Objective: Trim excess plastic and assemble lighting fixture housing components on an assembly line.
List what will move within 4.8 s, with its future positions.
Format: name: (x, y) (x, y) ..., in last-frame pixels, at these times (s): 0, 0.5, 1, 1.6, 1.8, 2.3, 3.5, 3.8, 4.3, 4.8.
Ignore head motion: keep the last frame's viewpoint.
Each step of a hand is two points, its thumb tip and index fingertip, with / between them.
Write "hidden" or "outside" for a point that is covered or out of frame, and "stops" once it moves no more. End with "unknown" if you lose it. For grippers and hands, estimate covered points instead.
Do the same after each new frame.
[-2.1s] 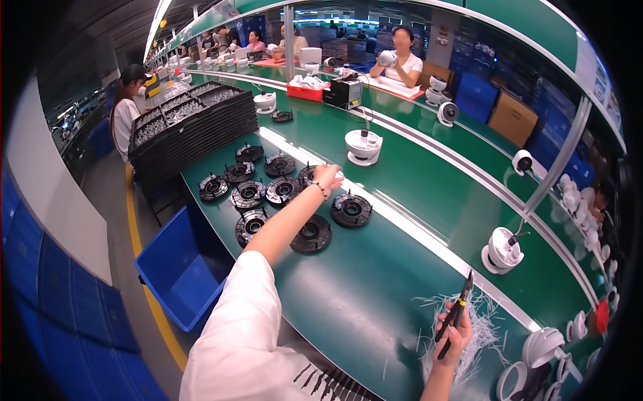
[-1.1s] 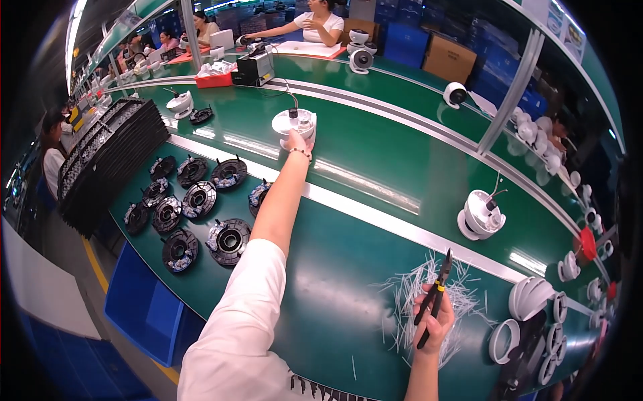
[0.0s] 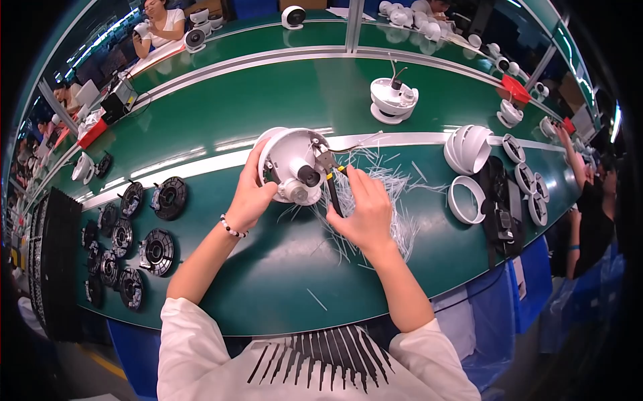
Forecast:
black and yellow cutting pliers: (334, 173) (331, 177) (330, 177) (330, 177) (332, 178) (391, 149) (317, 194) (315, 199) (283, 179) (350, 218)
white fixture housing with wires: (293, 165) (294, 165) (290, 170) (293, 170) (295, 171) (253, 143) (296, 69) stops
left hand: (274, 190)/(276, 140) (276, 187)/(274, 145) (277, 191)/(272, 145) (276, 191)/(273, 145) (277, 190)/(272, 147) (249, 169)/(238, 138) (332, 196)/(343, 206) (332, 203)/(339, 214) (300, 176)/(308, 184) (352, 238)/(339, 202)
right hand: (337, 205)/(352, 168) (334, 208)/(345, 173) (332, 205)/(339, 175) (333, 206)/(339, 176) (333, 204)/(337, 175) (418, 176)/(375, 150) (334, 213)/(305, 212) (320, 224)/(300, 217) (306, 240)/(316, 187) (310, 242)/(317, 208)

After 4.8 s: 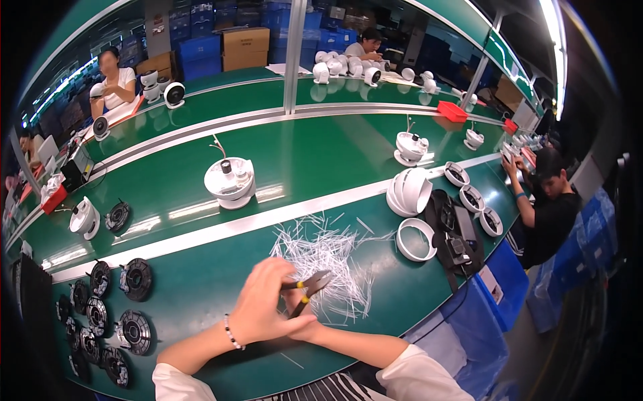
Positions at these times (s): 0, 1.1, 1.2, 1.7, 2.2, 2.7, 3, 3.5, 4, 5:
black and yellow cutting pliers: (302, 292) (345, 276) (339, 278) (314, 261) (301, 266) (311, 285) (303, 279) (286, 265) (301, 271) (287, 256)
white fixture housing with wires: (84, 218) (84, 218) (84, 218) (84, 218) (84, 218) (84, 218) (84, 218) (84, 218) (124, 198) (232, 283)
black disc with circuit board: (118, 217) (118, 217) (118, 217) (118, 217) (153, 212) (155, 249) (174, 279) (164, 297) stops
left hand: (306, 310)/(288, 283) (318, 361)/(319, 358) (311, 346)/(312, 345) (261, 299)/(262, 300) (154, 223)/(154, 220) (166, 251)/(165, 248) (173, 288)/(173, 283) (166, 209)/(153, 218) (136, 190)/(135, 184) (230, 294)/(214, 249)
right hand: (272, 315)/(272, 285) (291, 294)/(296, 261) (287, 298)/(290, 265) (291, 291)/(282, 267) (283, 298)/(278, 275) (289, 329)/(281, 300) (278, 322)/(272, 295) (280, 299)/(276, 272) (278, 311)/(271, 277) (298, 280)/(302, 244)

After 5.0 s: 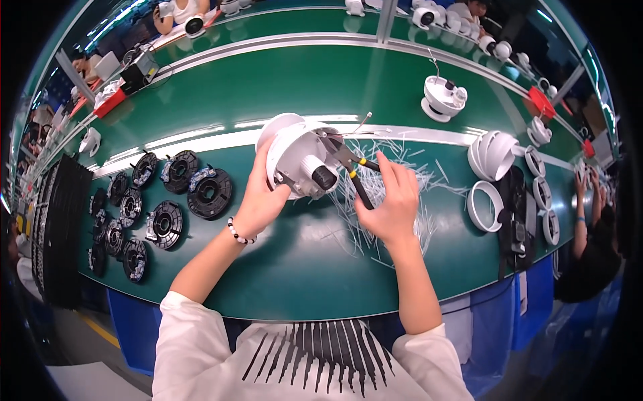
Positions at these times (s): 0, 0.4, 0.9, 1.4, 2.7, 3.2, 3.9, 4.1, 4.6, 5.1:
black and yellow cutting pliers: (357, 168) (357, 163) (356, 167) (363, 168) (277, 260) (283, 251) stops
white fixture housing with wires: (299, 156) (316, 155) (317, 157) (297, 90) (358, 89) stops
white notched plastic ring: (485, 206) (485, 206) (485, 206) (485, 206) (485, 206) (485, 206) (485, 206) (485, 198) (429, 181) (266, 247)
left hand: (284, 188)/(281, 135) (296, 189)/(298, 140) (300, 183)/(295, 140) (279, 109)/(288, 99) (169, 132)/(197, 109) (205, 124)/(233, 97) (220, 155)/(226, 128) (224, 166)/(233, 139) (222, 165)/(221, 153) (197, 177)/(195, 172)
right hand: (363, 195)/(382, 154) (365, 189)/(381, 153) (364, 192)/(373, 165) (364, 187)/(376, 160) (295, 287)/(287, 254) outside (452, 196)/(463, 180) (468, 204)/(475, 201) (418, 226)/(421, 220) (278, 285)/(288, 259)

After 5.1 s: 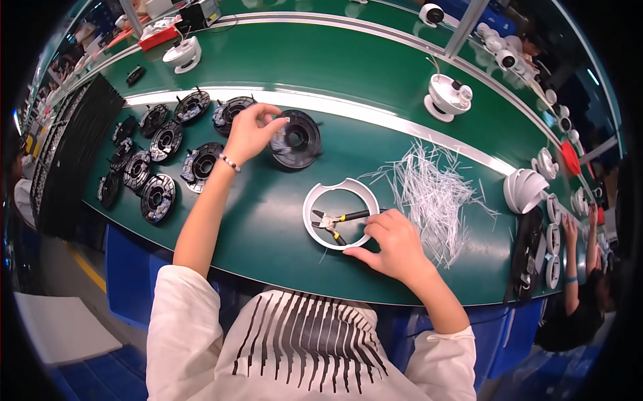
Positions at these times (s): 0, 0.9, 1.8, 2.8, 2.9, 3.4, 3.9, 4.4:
black disc with circuit board: (294, 139) (309, 146) (295, 154) (292, 164) (289, 161) (280, 145) (359, 80) (430, 101)
white notched plastic ring: (342, 214) (327, 200) (295, 150) (290, 163) (287, 160) (282, 143) (361, 82) (430, 100)
left hand: (284, 123)/(278, 117) (291, 142)/(292, 143) (269, 123)/(305, 126) (258, 126)/(306, 133) (258, 129)/(303, 134) (240, 124)/(287, 125) (279, 121)/(318, 133) (314, 125)/(343, 130)
right hand: (353, 255)/(371, 230) (322, 229)/(339, 161) (287, 187)/(321, 116) (289, 202)/(306, 123) (282, 201)/(308, 121) (301, 165)/(283, 144) (356, 93)/(355, 91) (377, 256)/(388, 194)

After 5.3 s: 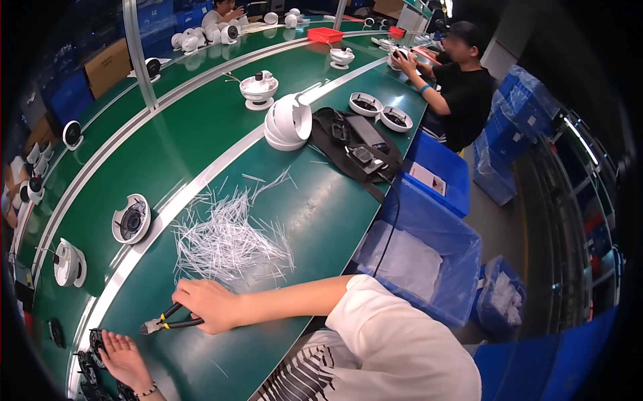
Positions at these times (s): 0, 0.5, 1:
black and yellow cutting pliers: (166, 321) (171, 320) (157, 303)
left hand: (100, 346)/(103, 327) (60, 266)/(70, 268) (82, 264)/(85, 261)
right hand: (199, 319)/(182, 303) (198, 310)/(181, 293) (185, 310)/(170, 284)

